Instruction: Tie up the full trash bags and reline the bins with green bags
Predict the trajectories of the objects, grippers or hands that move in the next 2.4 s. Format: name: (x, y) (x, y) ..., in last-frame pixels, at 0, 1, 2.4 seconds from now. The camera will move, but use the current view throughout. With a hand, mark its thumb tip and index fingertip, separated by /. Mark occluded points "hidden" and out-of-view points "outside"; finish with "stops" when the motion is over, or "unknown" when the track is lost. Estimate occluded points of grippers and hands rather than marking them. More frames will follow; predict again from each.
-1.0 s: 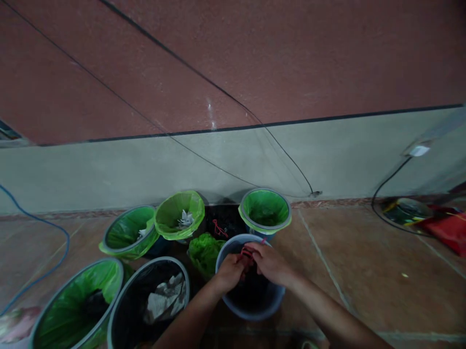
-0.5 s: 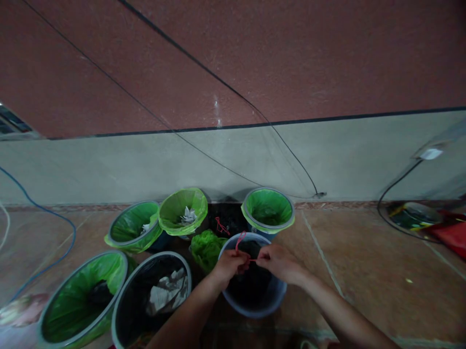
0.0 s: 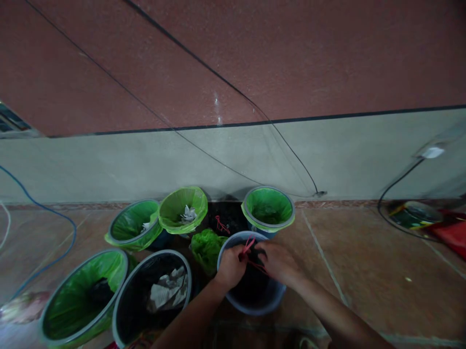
black trash bag with red drawstring: (252, 277) (253, 275) (232, 236)
left hand: (244, 259)/(252, 255) (238, 263)/(243, 259) (224, 226)/(223, 217)
right hand: (260, 256)/(253, 251) (262, 255)/(259, 258) (240, 220)/(231, 214)

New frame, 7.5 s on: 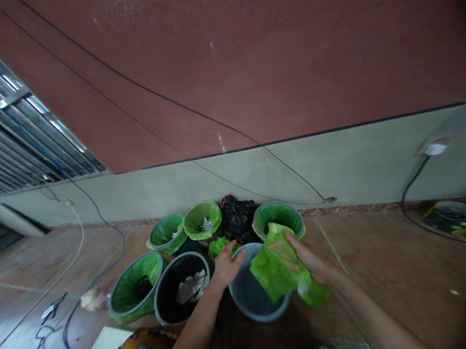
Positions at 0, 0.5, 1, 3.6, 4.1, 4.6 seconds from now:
green bin liner: (284, 268) (288, 267) (270, 268) (270, 290) (256, 281) (258, 284)
left hand: (244, 251)/(237, 242) (255, 277)/(260, 282) (207, 269)/(211, 269) (241, 274)/(243, 273) (235, 259)/(233, 256) (231, 262)/(229, 253)
right hand: (281, 234)/(274, 246) (287, 231)/(277, 244) (310, 228)/(309, 235) (281, 264)/(279, 261) (276, 252)/(274, 259) (284, 258)/(284, 263)

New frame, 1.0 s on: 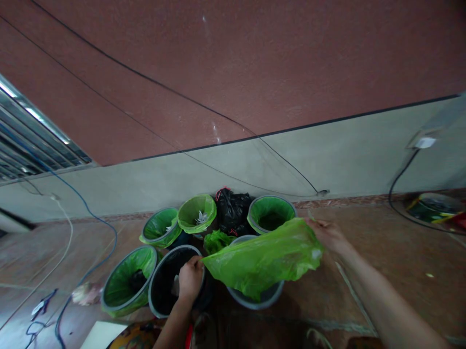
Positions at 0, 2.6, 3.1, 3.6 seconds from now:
green bin liner: (264, 260) (264, 280) (250, 272) (251, 275)
left hand: (201, 262)/(205, 262) (235, 266)/(237, 264) (229, 251)/(227, 249) (225, 255)/(224, 246)
right hand: (304, 219)/(303, 227) (274, 255)/(273, 253) (270, 244)/(268, 251) (277, 249)/(277, 254)

